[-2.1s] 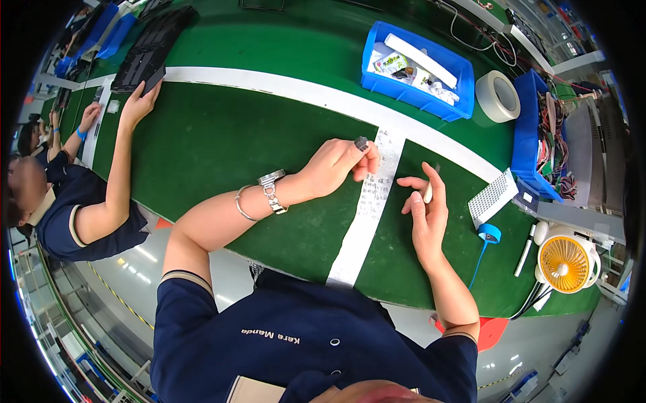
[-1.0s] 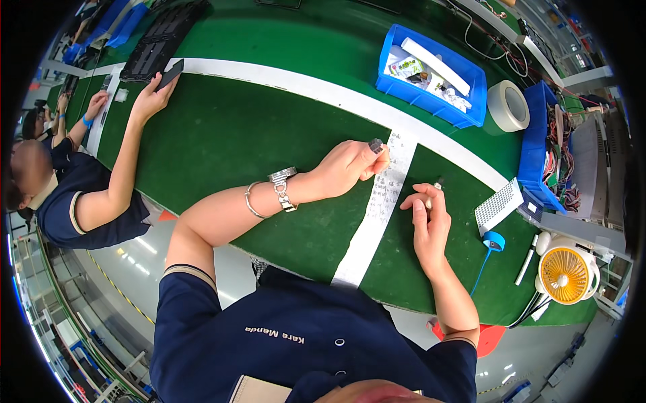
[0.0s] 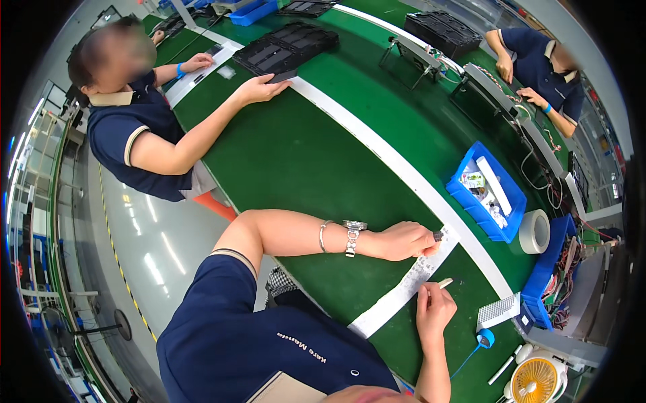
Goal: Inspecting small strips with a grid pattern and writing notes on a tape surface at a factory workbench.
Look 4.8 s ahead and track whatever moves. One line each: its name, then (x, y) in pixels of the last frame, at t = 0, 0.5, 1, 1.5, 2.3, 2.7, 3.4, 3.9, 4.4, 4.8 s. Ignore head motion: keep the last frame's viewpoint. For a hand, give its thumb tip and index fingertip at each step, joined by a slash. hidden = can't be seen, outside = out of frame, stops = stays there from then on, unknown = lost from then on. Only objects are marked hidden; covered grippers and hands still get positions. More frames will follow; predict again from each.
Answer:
cream-handled tool with dark tip: (444, 283) (436, 280) (438, 280) (448, 274) (454, 293) (449, 292) stops
right hand: (424, 287)/(425, 292) (416, 290)/(421, 299) (419, 289)/(422, 293) (445, 288)/(454, 271) (448, 281)/(449, 288) (445, 282)/(444, 293) stops

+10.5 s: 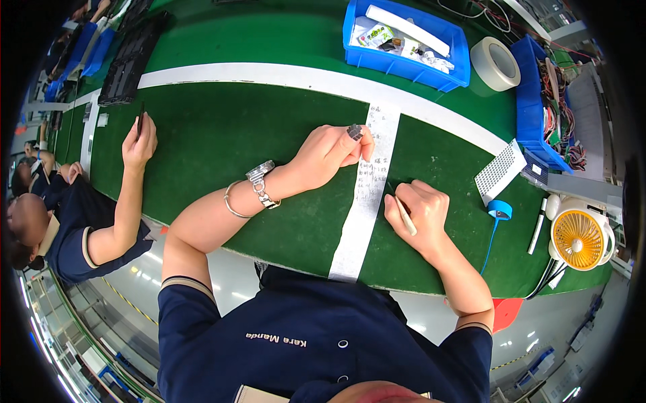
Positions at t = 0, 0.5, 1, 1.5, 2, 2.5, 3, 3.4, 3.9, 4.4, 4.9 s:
small dark grid-pattern strip: (354, 132) (354, 132) (354, 132) (355, 133) (354, 133) (354, 133) (355, 133) (355, 134) (366, 134) stops
left hand: (359, 128)/(357, 159) (359, 128)/(358, 159) (360, 128)/(358, 159) (360, 129)/(359, 159) (360, 129)/(359, 159) (359, 129)/(358, 159) (359, 129)/(359, 159) (361, 128)/(360, 160) (367, 129)/(368, 159) (369, 135)/(367, 160) (367, 139)/(366, 162)

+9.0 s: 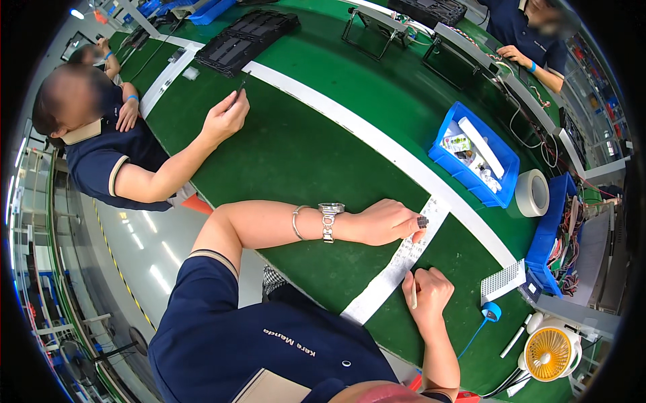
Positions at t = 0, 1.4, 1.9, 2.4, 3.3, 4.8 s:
cream-handled tool with dark tip: hidden (413, 292) (412, 291) (413, 294) (413, 298) (426, 302)
small dark grid-pattern strip: (422, 222) (422, 222) (422, 222) (422, 223) (422, 233) (420, 237)
left hand: (425, 223)/(407, 240) (425, 222)/(407, 240) (425, 221)/(408, 241) (425, 222)/(408, 241) (423, 231)/(410, 244) (421, 236)/(412, 244)

